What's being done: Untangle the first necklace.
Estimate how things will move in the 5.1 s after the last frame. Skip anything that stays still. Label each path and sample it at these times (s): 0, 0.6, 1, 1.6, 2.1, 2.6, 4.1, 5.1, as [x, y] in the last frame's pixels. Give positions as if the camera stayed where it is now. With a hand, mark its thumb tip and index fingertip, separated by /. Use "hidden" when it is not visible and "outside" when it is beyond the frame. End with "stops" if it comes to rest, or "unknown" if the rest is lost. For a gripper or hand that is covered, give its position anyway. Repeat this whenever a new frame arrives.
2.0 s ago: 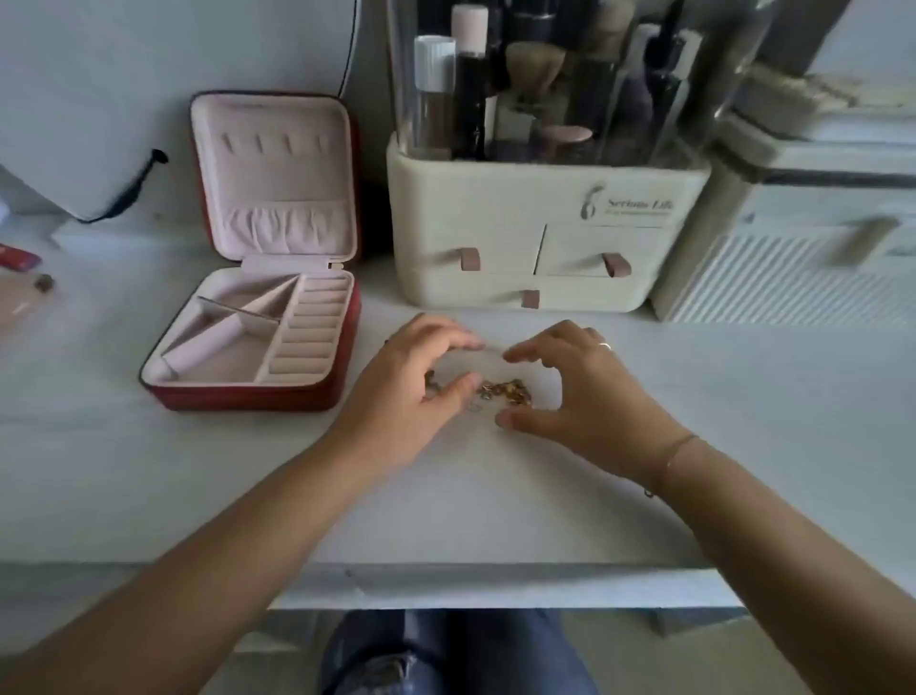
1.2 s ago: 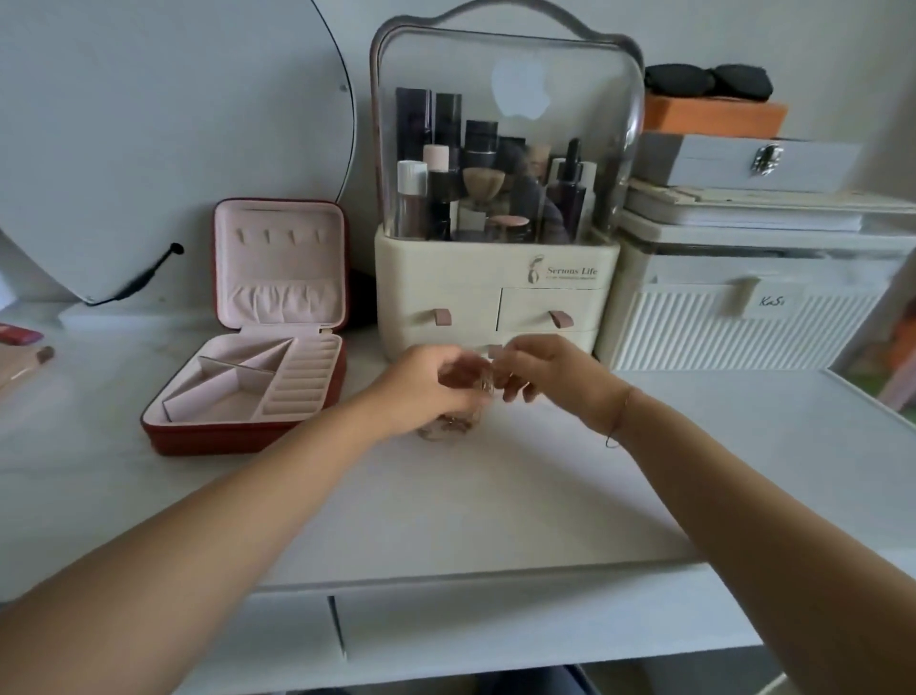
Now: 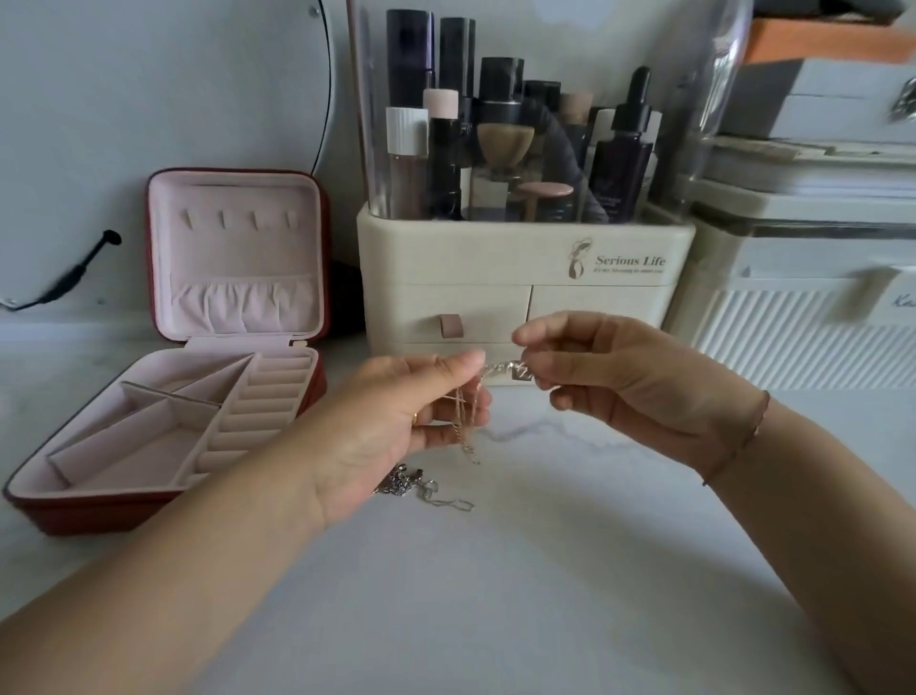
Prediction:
tangled gold and silver necklaces: [494, 375] [536, 322] [590, 324] [528, 374] [514, 400] [517, 398] [523, 407] [526, 388]
left hand: [485, 362]/[490, 391] [459, 370]/[480, 363] [468, 376]/[473, 373] [522, 369]/[542, 372] [514, 385]/[520, 384] [509, 391]/[517, 388] [498, 359]/[512, 376] [489, 352]/[508, 361]
right hand: [534, 373]/[512, 347] [616, 281]/[599, 264] [602, 295]/[592, 254] [550, 341]/[534, 317] [525, 388]/[500, 370] [532, 385]/[520, 379] [531, 400]/[543, 412] [534, 349]/[535, 372]

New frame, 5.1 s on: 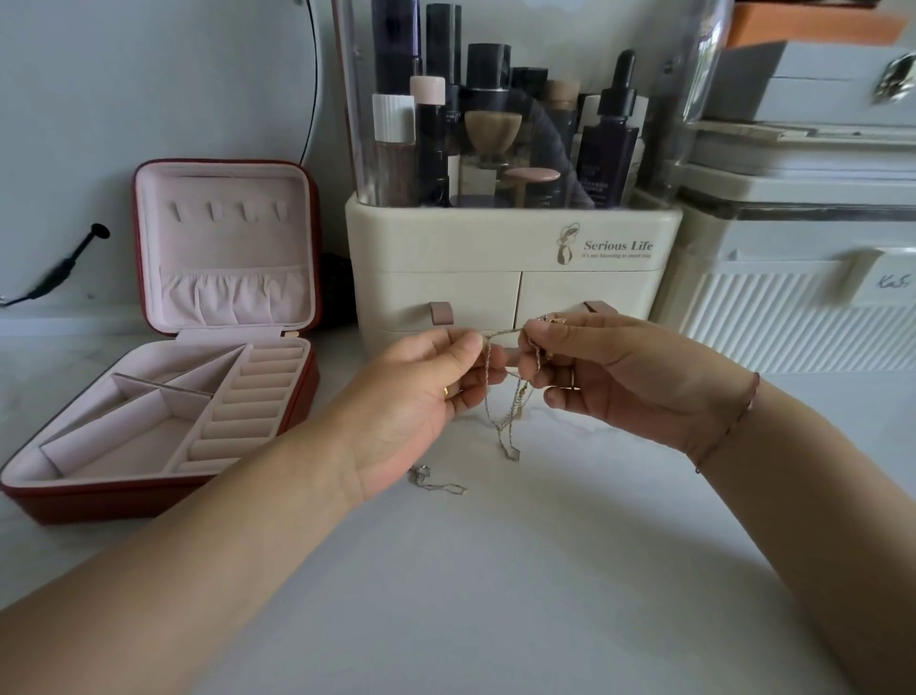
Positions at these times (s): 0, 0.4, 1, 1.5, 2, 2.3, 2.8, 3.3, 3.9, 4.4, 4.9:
tangled gold and silver necklaces: [515, 373] [514, 352] [540, 310] [540, 339] [524, 364] [516, 353] [505, 373] [520, 363] [542, 331] [528, 338] [517, 346]
left hand: [479, 338]/[497, 346] [463, 327]/[473, 332] [496, 344]/[494, 351] [499, 339]/[509, 347] [510, 353]/[522, 361] [469, 306]/[474, 330] [482, 312]/[522, 315] [493, 335]/[520, 354] [489, 384]/[497, 360] [521, 349]/[538, 349] [523, 341]/[534, 335]
right hand: [522, 333]/[523, 356] [528, 335]/[526, 344] [580, 281]/[577, 281] [580, 295]/[578, 301] [540, 330]/[506, 314] [543, 340]/[523, 318] [513, 365]/[466, 390] [540, 322]/[517, 323] [549, 295]/[547, 286] [540, 286]/[526, 284] [527, 298]/[510, 287]

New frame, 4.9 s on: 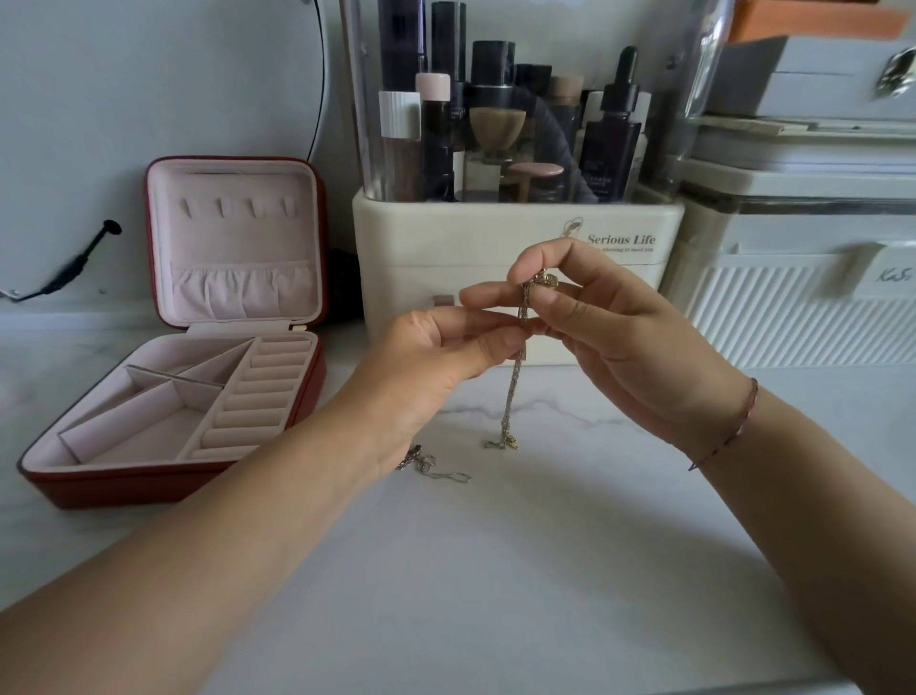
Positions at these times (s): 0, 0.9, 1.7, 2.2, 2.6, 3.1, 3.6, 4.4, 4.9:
tangled gold and silver necklaces: [521, 337] [514, 343] [511, 344] [510, 346] [530, 333] [530, 303] [550, 285] [518, 320] [511, 348]
left hand: [527, 331]/[537, 326] [523, 335]/[531, 320] [517, 333]/[511, 335] [485, 319]/[495, 330] [505, 331]/[520, 327] [476, 290]/[469, 312] [483, 309]/[448, 345] [503, 331]/[519, 321] [505, 333]/[514, 335]
right hand: [531, 289]/[514, 278] [529, 291]/[505, 290] [510, 325]/[518, 305] [515, 338]/[506, 311] [541, 302]/[549, 275] [566, 287]/[572, 280] [589, 262]/[594, 255] [526, 317]/[529, 306] [524, 319]/[529, 323]

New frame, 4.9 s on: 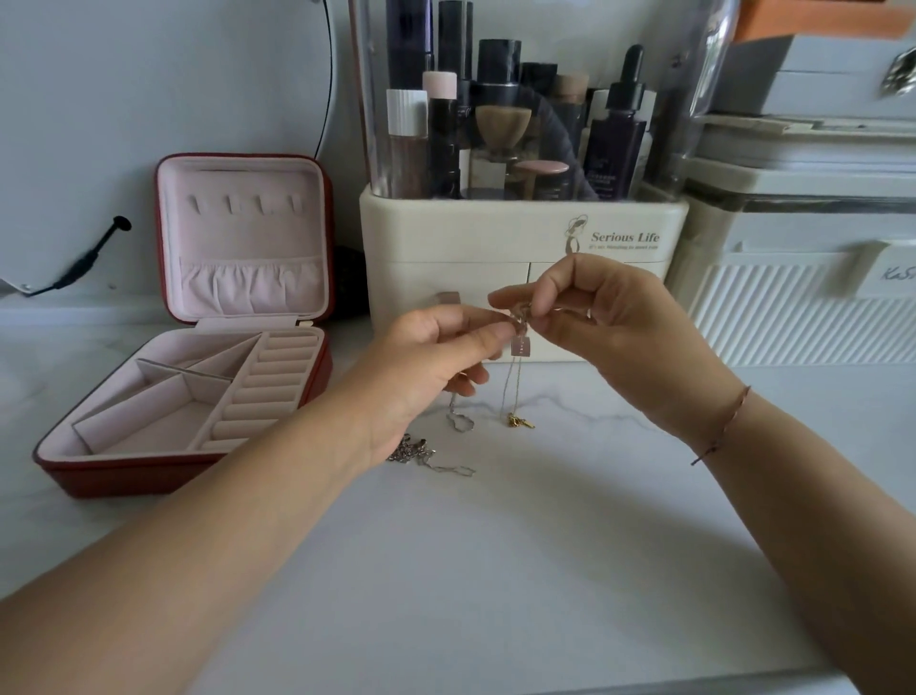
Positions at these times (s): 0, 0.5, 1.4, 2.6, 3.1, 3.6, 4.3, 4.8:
tangled gold and silver necklaces: [515, 344] [503, 362] [502, 371] [519, 368] [521, 368] [517, 372] [545, 298] [559, 327]
left hand: [510, 329]/[518, 331] [510, 308]/[517, 342] [506, 307]/[506, 309] [530, 352]/[522, 360] [519, 346]/[522, 356] [517, 348]/[504, 363] [413, 272]/[416, 286] [480, 329]/[475, 354]
right hand: [528, 315]/[534, 319] [507, 334]/[499, 304] [508, 338]/[482, 356] [517, 319]/[495, 338] [522, 315]/[509, 334] [512, 345]/[504, 338] [574, 283]/[569, 277] [569, 285]/[557, 278]

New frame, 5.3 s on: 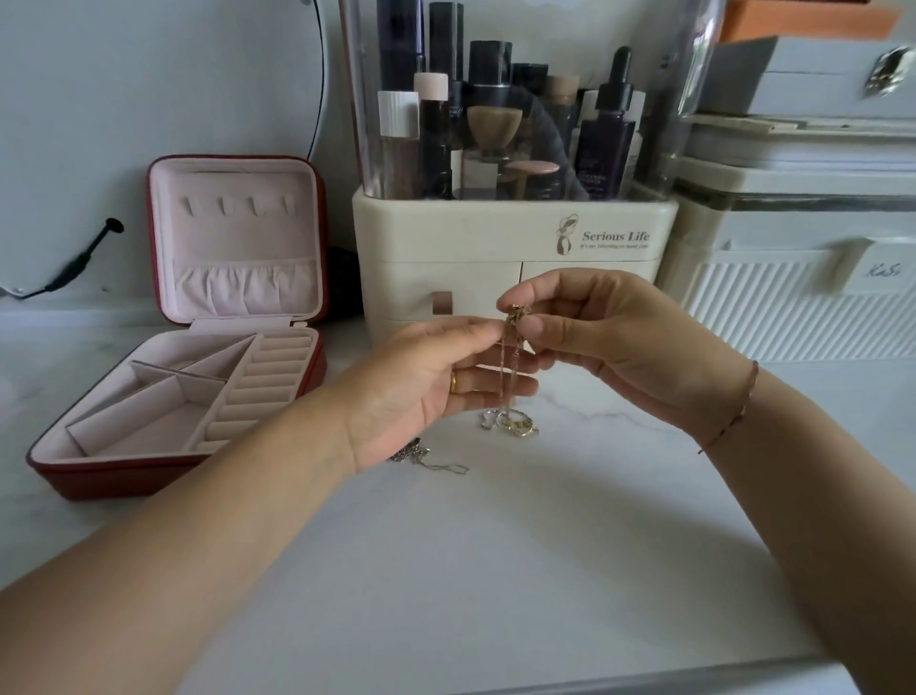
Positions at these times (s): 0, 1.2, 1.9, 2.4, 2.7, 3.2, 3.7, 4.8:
tangled gold and silver necklaces: [511, 351] [498, 365] [503, 348] [567, 301] [529, 356] [515, 365] [528, 322] [527, 361]
left hand: [503, 331]/[532, 342] [513, 338]/[518, 343] [488, 309]/[467, 336] [465, 306]/[460, 337] [509, 333]/[519, 328] [509, 337]/[516, 339] [464, 307]/[460, 326] [517, 348]/[523, 343]
right hand: [526, 332]/[500, 311] [529, 316]/[517, 317] [541, 316]/[529, 312] [608, 231]/[602, 233] [542, 307]/[531, 305] [515, 323]/[508, 326] [564, 275]/[576, 278] [528, 315]/[518, 324]

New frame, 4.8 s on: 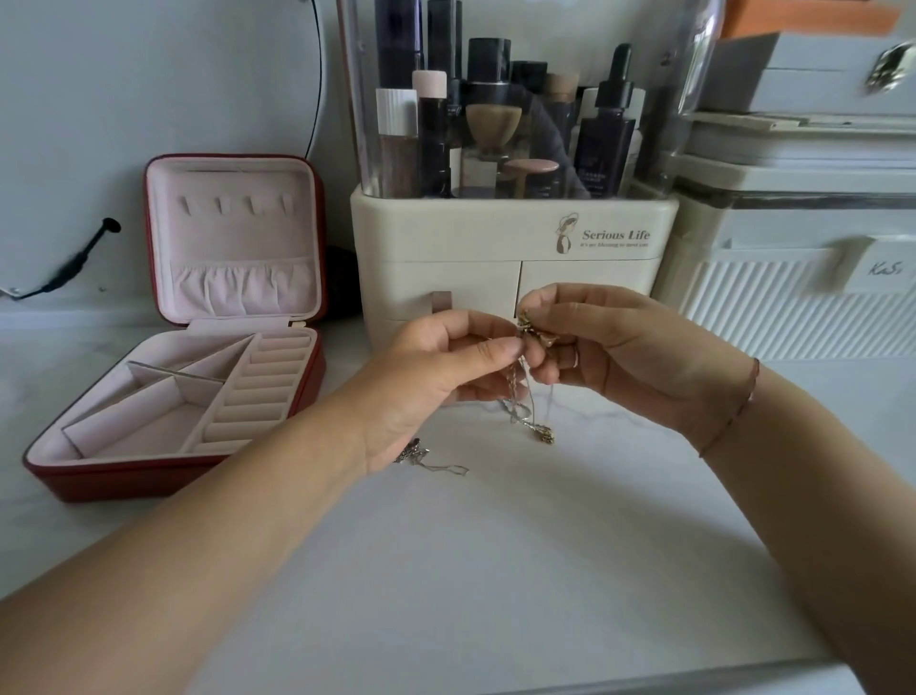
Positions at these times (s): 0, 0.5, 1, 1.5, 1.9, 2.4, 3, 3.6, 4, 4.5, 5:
tangled gold and silver necklaces: [527, 361] [498, 357] [504, 353] [509, 359] [506, 361] [506, 365] [511, 364] [490, 386] [494, 348] [514, 350] [515, 356]
left hand: [516, 348]/[522, 343] [495, 324]/[505, 347] [495, 335]/[505, 338] [489, 328]/[502, 335] [488, 321]/[491, 339] [497, 326]/[511, 336] [507, 341]/[519, 343] [514, 311]/[487, 373] [489, 302]/[482, 340] [525, 358]/[515, 359] [513, 338]/[527, 339]
right hand: [528, 314]/[518, 324] [526, 327]/[510, 326] [533, 303]/[522, 294] [521, 312]/[512, 307] [510, 346]/[514, 322] [526, 333]/[513, 305] [527, 318]/[527, 295] [485, 380]/[478, 360] [520, 298]/[521, 320] [524, 301]/[520, 308] [529, 295]/[515, 303]

